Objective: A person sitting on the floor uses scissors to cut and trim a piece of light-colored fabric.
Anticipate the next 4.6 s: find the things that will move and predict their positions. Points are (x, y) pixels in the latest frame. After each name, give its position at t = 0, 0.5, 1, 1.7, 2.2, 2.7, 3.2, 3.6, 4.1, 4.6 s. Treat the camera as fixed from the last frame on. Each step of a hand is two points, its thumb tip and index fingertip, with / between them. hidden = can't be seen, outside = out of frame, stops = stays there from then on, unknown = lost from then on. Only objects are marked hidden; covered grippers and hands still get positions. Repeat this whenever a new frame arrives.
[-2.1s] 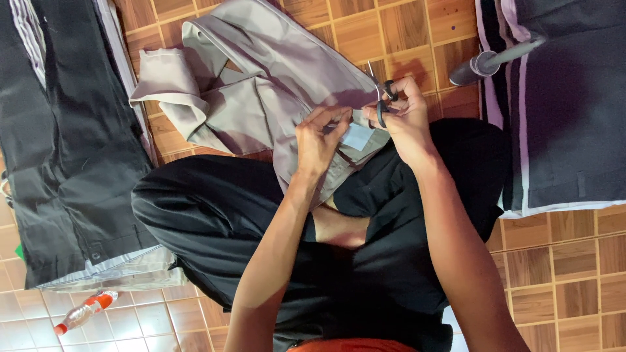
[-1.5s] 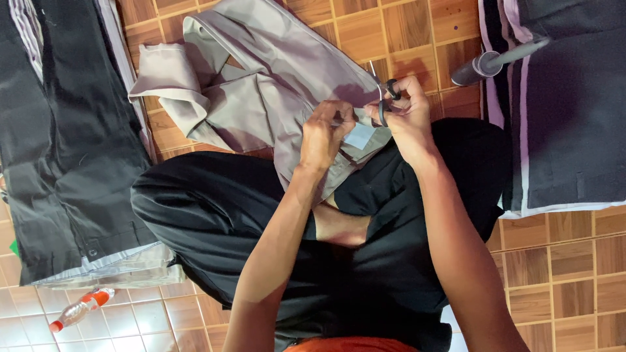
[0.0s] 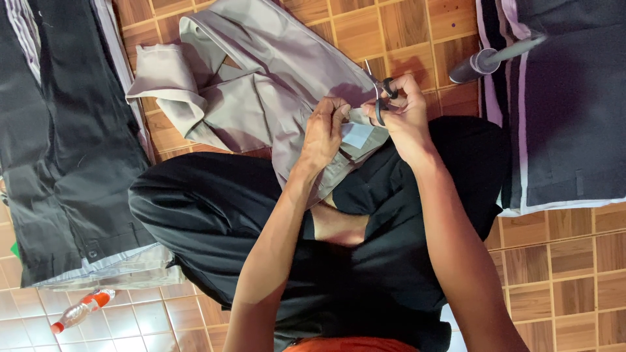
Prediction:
black-handled scissors: (379, 92) (375, 94) (361, 104) (363, 105) (369, 102) (371, 100) (384, 120) (374, 120) (380, 115) (369, 100)
light grey-beige trousers: (277, 86) (278, 87) (277, 89) (276, 87) (274, 87) (273, 88) (263, 88) (259, 92) (259, 91) (266, 89)
left hand: (348, 105)/(346, 112) (344, 108)/(344, 114) (351, 118)/(350, 110) (351, 119)/(352, 117) (348, 116)/(350, 116) (347, 111)/(349, 114) (347, 115)/(348, 118) (345, 117)/(347, 119) (340, 116)/(344, 118) (345, 116)/(349, 114)
right hand: (365, 107)/(386, 97) (364, 109)/(385, 96) (365, 119)/(375, 98) (366, 118)/(377, 99) (369, 117)/(382, 98) (371, 115)/(383, 97) (397, 142)/(410, 124) (395, 133)/(402, 119) (391, 132)/(407, 115) (359, 121)/(378, 92)

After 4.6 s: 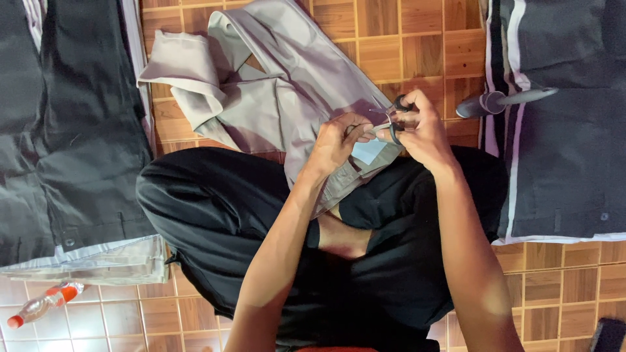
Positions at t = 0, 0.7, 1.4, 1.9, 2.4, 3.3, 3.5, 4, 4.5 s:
black-handled scissors: (390, 114) (389, 115) (392, 109) (400, 102) (402, 104) (393, 108) (393, 107) (387, 108) (390, 102)
light grey-beige trousers: (291, 89) (290, 91) (289, 92) (298, 99) (303, 101) (304, 99) (303, 100) (308, 93) (305, 92)
left hand: (368, 127)/(370, 125) (364, 124)/(367, 124) (355, 117)/(357, 123) (315, 173)/(312, 186) (172, 331)/(189, 322) (161, 278)/(147, 269) (335, 187)/(327, 183) (377, 133)/(363, 128) (362, 127)/(364, 130)
right hand: (378, 134)/(398, 108) (375, 134)/(396, 109) (380, 122)/(400, 107) (385, 119)/(405, 105) (390, 123)/(408, 110) (387, 130)/(402, 107) (380, 127)/(397, 108) stops

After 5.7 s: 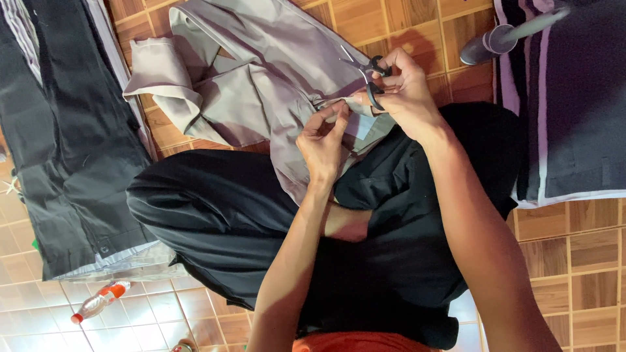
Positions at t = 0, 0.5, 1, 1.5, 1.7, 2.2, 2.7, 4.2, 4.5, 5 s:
black-handled scissors: (367, 73) (359, 80) (360, 78) (363, 73) (364, 72) (366, 71) (367, 72) (376, 67) (376, 63) (375, 133)
right hand: (359, 101)/(379, 72) (356, 109)/(374, 76) (356, 104)/(374, 72) (359, 101)/(377, 70) (359, 99)/(379, 68) (361, 97)/(382, 67) (361, 97)/(381, 70) (370, 91)/(391, 60) (370, 89)/(393, 63) (380, 142)/(395, 153)

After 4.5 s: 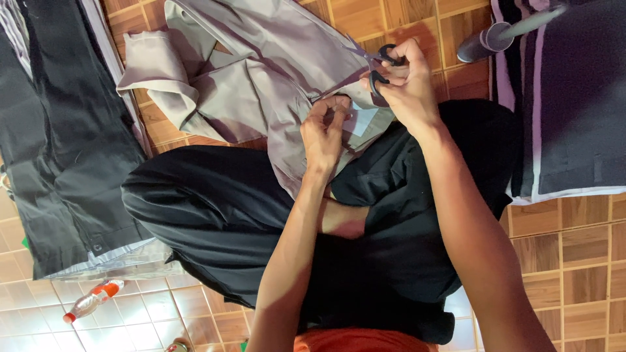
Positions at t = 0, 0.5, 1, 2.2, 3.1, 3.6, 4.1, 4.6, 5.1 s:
black-handled scissors: (373, 63) (372, 130) (370, 119) (378, 80) (385, 70) (394, 64) stops
left hand: (344, 108)/(345, 103) (342, 105)/(346, 104) (341, 107)/(346, 104) (340, 106)/(346, 105) (350, 112)/(347, 108) (340, 111)/(344, 111) (352, 118)/(350, 113) (350, 122)/(347, 113) (345, 116)/(346, 111)
right hand: (367, 88)/(389, 63) (377, 140)/(392, 149) (358, 128)/(388, 141) (360, 99)/(381, 77) (365, 93)/(389, 74) (376, 91)/(391, 73) stops

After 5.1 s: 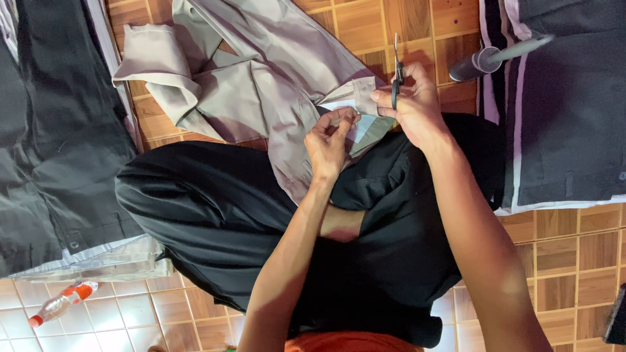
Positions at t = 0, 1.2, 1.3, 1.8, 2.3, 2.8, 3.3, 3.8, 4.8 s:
black-handled scissors: (397, 72) (399, 70) (399, 71) (397, 72) (396, 73) (397, 72) (388, 131) (384, 120) (383, 121)
right hand: (379, 98)/(394, 79) (380, 95)/(399, 76) (380, 96)/(398, 75) (379, 96)/(396, 77) (378, 97)/(396, 76) (378, 97)/(398, 76) (382, 146)/(413, 148) (379, 134)/(412, 138) (378, 140)/(412, 138)

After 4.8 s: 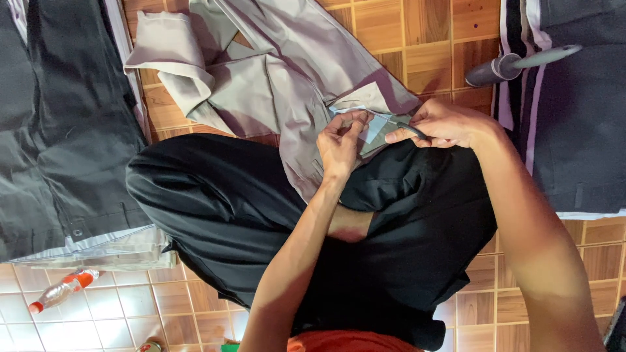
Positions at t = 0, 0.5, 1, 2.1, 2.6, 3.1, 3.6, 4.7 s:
black-handled scissors: (397, 123) (388, 103) (389, 88) (399, 74) (417, 64) (423, 66) (417, 67) (413, 70)
light grey-beige trousers: (285, 72) (296, 73) (284, 76) (309, 95) (291, 85) (296, 75) stops
left hand: (363, 117)/(364, 111) (309, 114)/(313, 109) (133, 294)/(143, 294) (157, 323)/(170, 329) (261, 187)/(255, 171) (358, 94)/(359, 91) (368, 99)/(367, 85) (359, 83)/(360, 84)
right hand: (392, 141)/(426, 142) (380, 130)/(393, 87) (383, 112)/(400, 83) (395, 99)/(413, 66) (399, 90)/(421, 68) (403, 88)/(423, 70) (398, 91)/(418, 73) (393, 95)/(412, 72)

